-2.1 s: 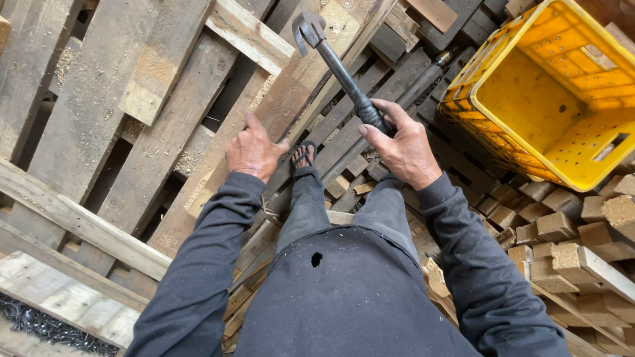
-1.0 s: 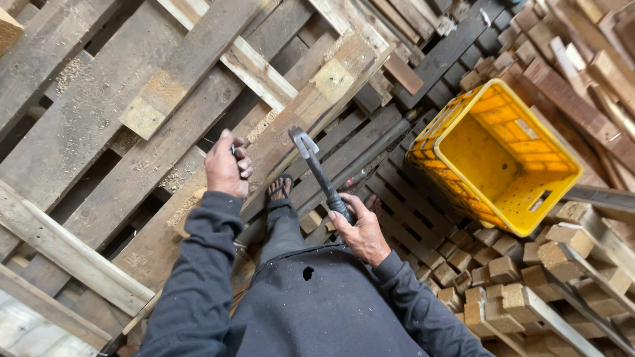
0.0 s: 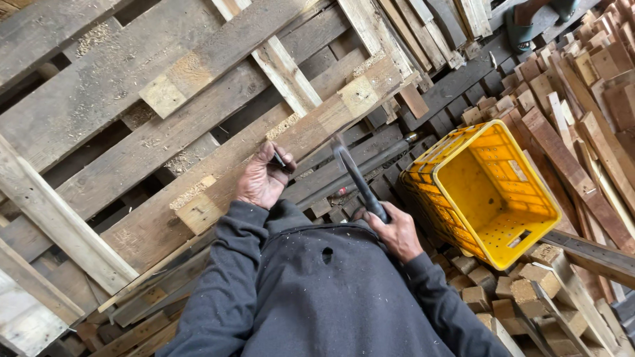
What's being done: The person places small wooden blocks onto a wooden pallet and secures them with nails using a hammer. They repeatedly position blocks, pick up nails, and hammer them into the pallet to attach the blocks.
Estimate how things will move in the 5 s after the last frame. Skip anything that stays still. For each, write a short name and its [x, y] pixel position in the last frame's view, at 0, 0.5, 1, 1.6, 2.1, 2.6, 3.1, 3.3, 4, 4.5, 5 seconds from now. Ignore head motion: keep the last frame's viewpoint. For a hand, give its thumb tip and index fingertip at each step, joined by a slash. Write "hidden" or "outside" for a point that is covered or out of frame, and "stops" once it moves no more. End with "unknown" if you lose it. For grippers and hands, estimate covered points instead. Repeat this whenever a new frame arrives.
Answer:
claw hammer with black grip: [358, 181] [381, 161] [378, 136] [376, 178] [351, 160] [404, 113] [448, 119] [390, 133] [343, 142] [352, 146] [346, 163]
bunch of nails: [279, 159] [274, 162] [261, 143] [276, 135] [281, 127] [288, 128] [267, 120] [266, 120] [262, 115] [256, 140] [273, 141]
left hand: [265, 146]/[272, 151] [259, 144]/[267, 151] [268, 140]/[271, 143] [288, 134]/[287, 132] [305, 129]/[302, 123] [294, 124]/[289, 119] [273, 114]/[273, 115] [266, 115]/[271, 115] [268, 103]/[260, 88] [274, 135]/[268, 144] [297, 143]/[295, 137]
right hand: [368, 216]/[372, 210] [404, 184]/[409, 166] [400, 159]/[407, 142] [388, 209]/[392, 206] [355, 196]/[356, 204] [380, 182]/[370, 175] [437, 179]/[401, 155] [358, 167]/[354, 168] [360, 179]/[366, 186] [361, 182]/[364, 192] [351, 203]/[355, 211]

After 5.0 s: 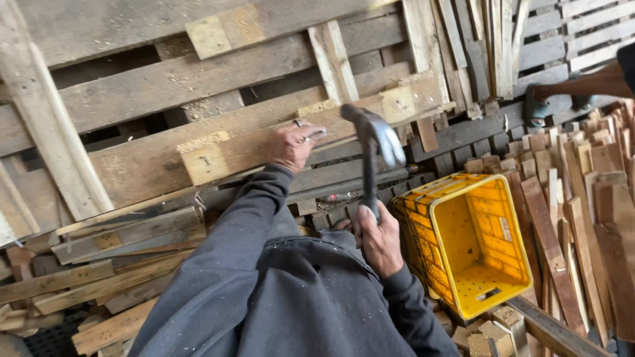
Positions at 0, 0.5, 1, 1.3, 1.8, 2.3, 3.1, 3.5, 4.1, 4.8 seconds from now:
claw hammer with black grip: [369, 169] [517, 204] [552, 196] [385, 147] [358, 166] [351, 158] [288, 87] [303, 98] stops
bunch of nails: [300, 126] [293, 120] [283, 103] [268, 119] [243, 147] [218, 174] hidden hidden hidden hidden
left hand: [323, 136]/[323, 130] [304, 111]/[304, 108] [285, 93]/[288, 89] [289, 93]/[283, 77] [284, 95]/[283, 86] [195, 157]/[205, 160] [198, 150]/[190, 133] [201, 153]/[187, 149] [197, 155]/[185, 149] [215, 179]/[181, 135]
right hand: [360, 209]/[360, 218] [446, 259]/[422, 209] [488, 226]/[464, 186] [376, 188]/[370, 199] [359, 198]/[362, 209] [349, 192]/[350, 204] [304, 116]/[317, 94] [266, 196]/[262, 177] [234, 168]/[228, 125] [236, 174]/[236, 136]

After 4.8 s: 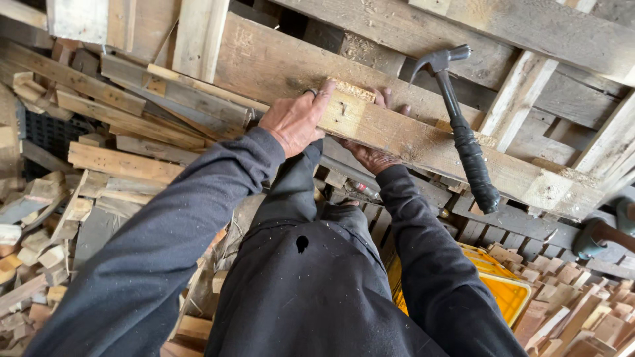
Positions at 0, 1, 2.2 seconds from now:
claw hammer with black grip: [458, 124] [458, 124] [408, 166]
bunch of nails: hidden [285, 112] [325, 105]
left hand: [321, 134]/[328, 74] [303, 117]/[288, 87] [347, 105]/[347, 106]
right hand: [335, 139]/[359, 103] [344, 176]/[376, 141] [392, 213]/[393, 213]

